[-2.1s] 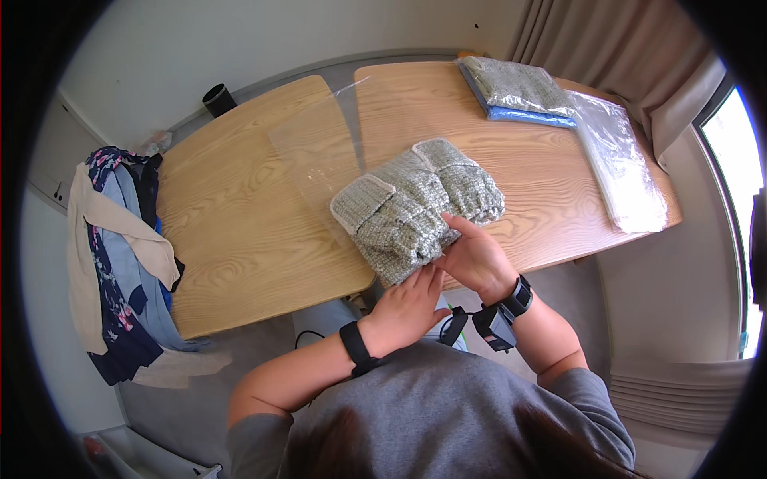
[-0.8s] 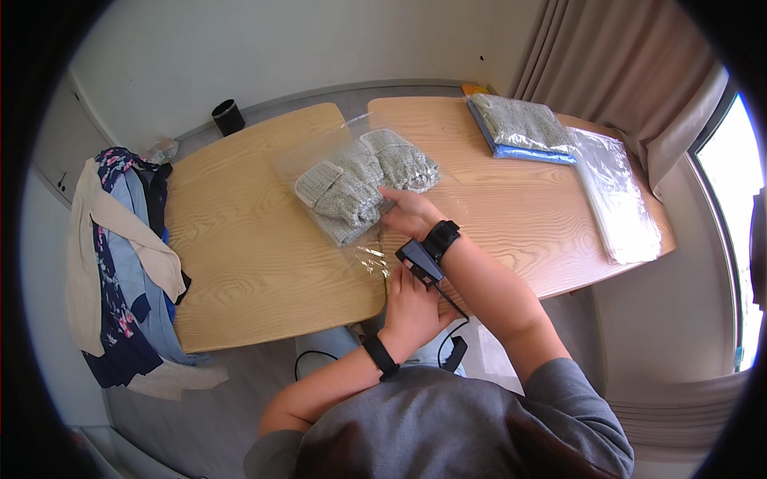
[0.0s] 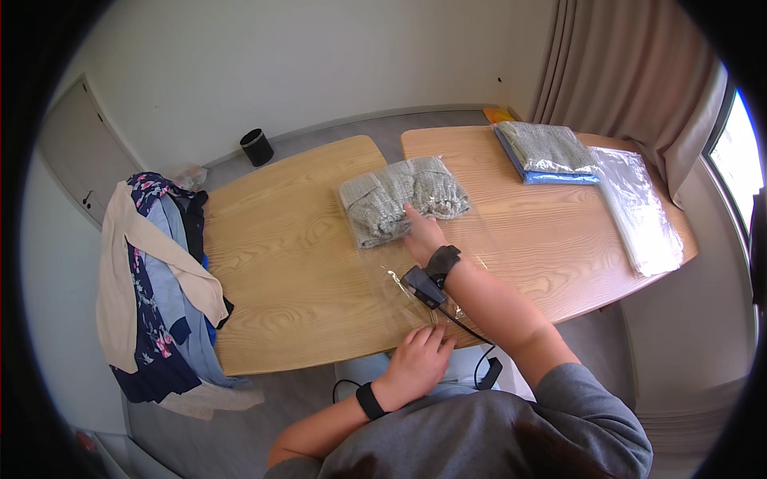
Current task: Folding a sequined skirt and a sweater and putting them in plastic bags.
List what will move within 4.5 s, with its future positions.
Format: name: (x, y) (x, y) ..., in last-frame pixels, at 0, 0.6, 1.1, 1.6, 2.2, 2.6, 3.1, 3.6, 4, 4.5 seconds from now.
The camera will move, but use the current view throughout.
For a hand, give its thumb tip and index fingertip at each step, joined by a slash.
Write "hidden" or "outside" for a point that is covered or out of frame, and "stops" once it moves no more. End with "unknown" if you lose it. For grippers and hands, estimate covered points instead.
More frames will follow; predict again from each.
folded grey-green sequined skirt: (403, 198) (402, 203) (424, 215) (500, 243) (503, 247) (503, 251) (500, 259) (499, 272) (500, 270) (499, 263)
clear plastic bag: (417, 237) (416, 241) (430, 252) (498, 285) (499, 285) (502, 287) (504, 277) (505, 274) (506, 272) (504, 265)
left hand: (447, 362)/(455, 337) (344, 241)/(348, 262) (375, 260)/(373, 267) (429, 275)/(431, 277) (429, 309)/(439, 303) (426, 308)/(420, 300) (428, 280)/(425, 295) (428, 272)/(425, 295) (427, 278)/(423, 300) (493, 292)/(510, 261)
right hand: (410, 212)/(406, 216) (481, 205)/(479, 214) (495, 246)/(494, 249) (575, 303)/(573, 289) (555, 323)/(552, 310) (564, 321)/(565, 310) (575, 300)/(566, 314) (578, 294)/(566, 312) (513, 311)/(518, 289) (508, 292)/(509, 273)

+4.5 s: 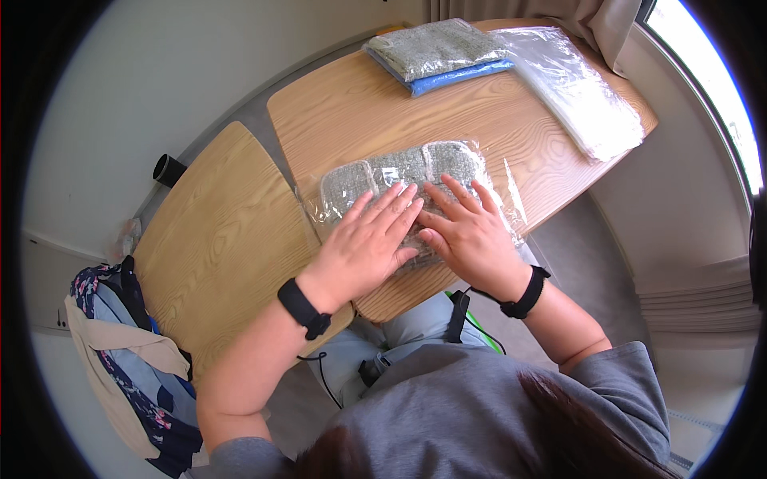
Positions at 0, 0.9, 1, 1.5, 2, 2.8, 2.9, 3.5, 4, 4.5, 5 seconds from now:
left hand: (407, 243)/(414, 199) (415, 256)/(418, 210) (410, 252)/(416, 207) (394, 254)/(402, 213) (394, 258)/(402, 223) (395, 254)/(403, 212) (398, 258)/(408, 221) (376, 234)/(395, 212) (354, 290)/(353, 241) (318, 235)/(323, 226) (304, 169)/(321, 184)
right hand: (426, 236)/(421, 211) (439, 246)/(423, 221) (441, 242)/(424, 216) (449, 236)/(435, 211) (447, 246)/(434, 220) (455, 238)/(445, 210) (452, 239)/(439, 217) (456, 241)/(442, 218) (496, 266)/(489, 222) (505, 233)/(506, 200) (491, 145)/(486, 156)

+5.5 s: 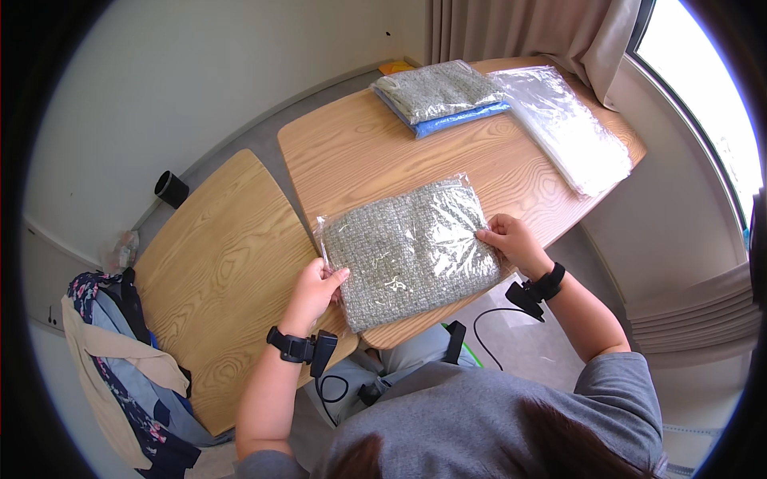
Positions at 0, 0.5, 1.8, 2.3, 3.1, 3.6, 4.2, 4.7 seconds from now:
left hand: (347, 268)/(343, 271) (308, 229)/(317, 244) (313, 224)/(320, 226) (353, 280)/(350, 275) (411, 312)/(426, 263) (413, 317)/(422, 273) (406, 308)/(417, 258) unknown
right hand: (479, 234)/(486, 238) (482, 233)/(497, 241) (479, 238)/(493, 244) (480, 243)/(485, 243) (458, 299)/(430, 264) (458, 304)/(434, 273) (449, 295)/(427, 263) (430, 285)/(417, 255)

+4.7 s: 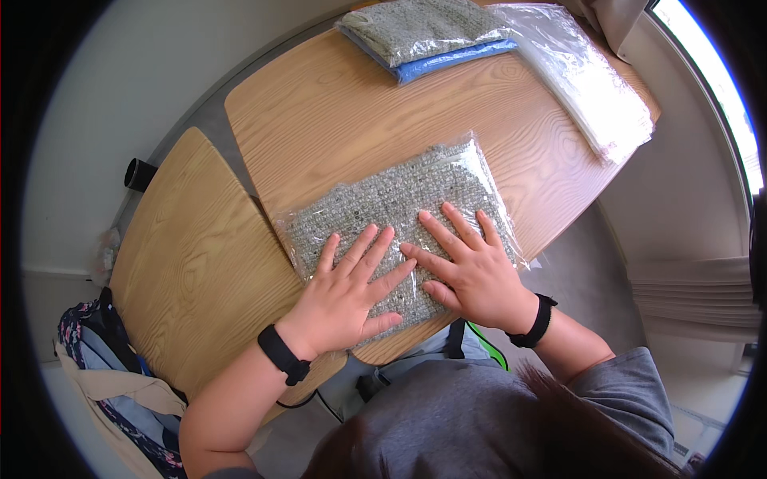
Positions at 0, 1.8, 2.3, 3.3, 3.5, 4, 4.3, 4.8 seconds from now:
folded grey-green sequined skirt: (398, 237) (461, 239) (469, 267) (506, 153) (481, 38) (421, 16) stops
clear plastic bag: (399, 236) (461, 241) (469, 268) (507, 155) (481, 37) (420, 16) stops
right hand: (427, 285)/(409, 247) (546, 240)/(560, 230) (528, 292)/(491, 269) (577, 186)/(537, 151) (556, 61)/(520, 47) (450, 23)/(439, 27) (448, 14)/(438, 26) (394, 63)/(397, 77)

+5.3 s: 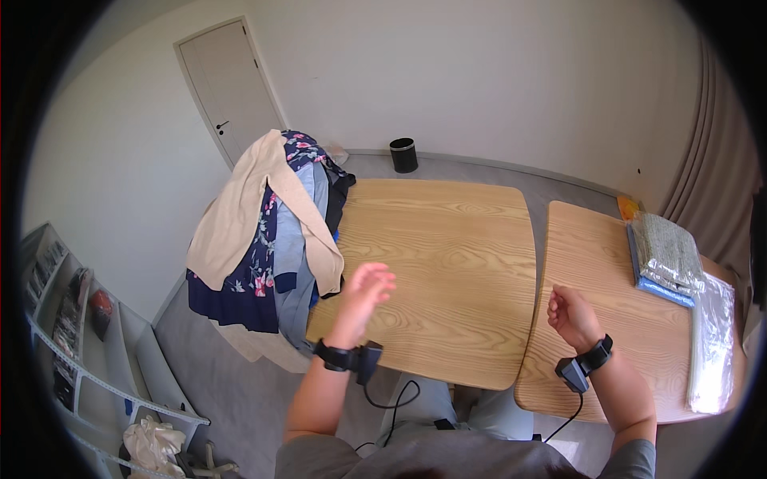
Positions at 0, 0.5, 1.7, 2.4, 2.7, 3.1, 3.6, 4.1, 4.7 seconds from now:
beige sweater: (237, 210) (241, 207) (447, 302) (473, 305) (515, 305) (547, 314) (518, 312) (520, 315) (506, 318)
left hand: (382, 276)/(384, 270) (322, 225)/(316, 215) (611, 394)/(613, 394) (432, 299)/(417, 261) (499, 293)/(502, 252) (518, 297)/(530, 260) (409, 346)/(418, 310) (394, 348)/(406, 308) (413, 265)/(409, 253)
right hand: (559, 286)/(557, 297) (647, 364)/(643, 369) (623, 387)/(622, 371) (592, 408)/(593, 397) (605, 433)/(609, 421) (620, 439)/(628, 420) (584, 302)/(595, 287) (622, 327)/(629, 325) (552, 246)/(560, 244)

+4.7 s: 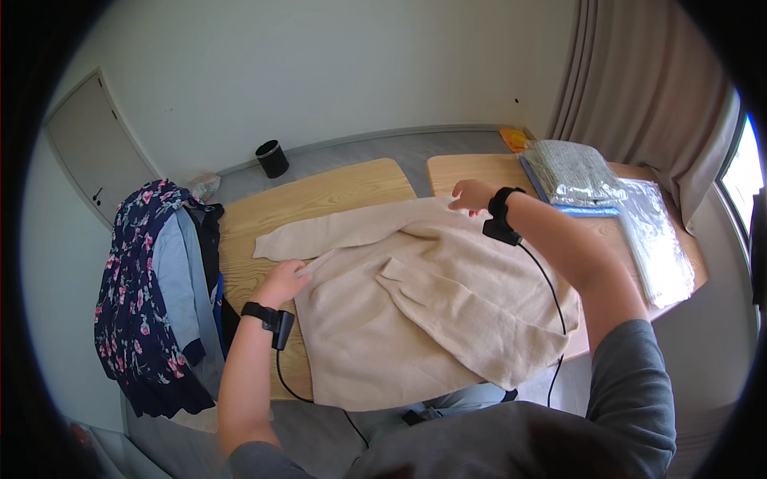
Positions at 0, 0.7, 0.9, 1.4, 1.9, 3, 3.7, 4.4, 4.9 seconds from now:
beige sweater: (425, 297) (424, 282) (421, 280) (425, 288) (437, 290) (414, 276) (424, 298) (443, 298) (442, 300)
left hand: (310, 278)/(303, 267) (304, 258)/(296, 259) (293, 258)/(284, 257) (313, 372)/(315, 346) (332, 396)/(335, 380) (292, 338)/(284, 325) (284, 351)/(278, 332) (362, 243)/(358, 234) (374, 322)/(378, 309)
right hand: (448, 208)/(457, 202) (470, 193)/(475, 178) (473, 192)/(478, 180) (538, 326)/(530, 308) (535, 340)/(539, 334) (517, 250)/(513, 245) (545, 326)/(548, 321) (556, 319)/(549, 326) (540, 324)/(547, 322)

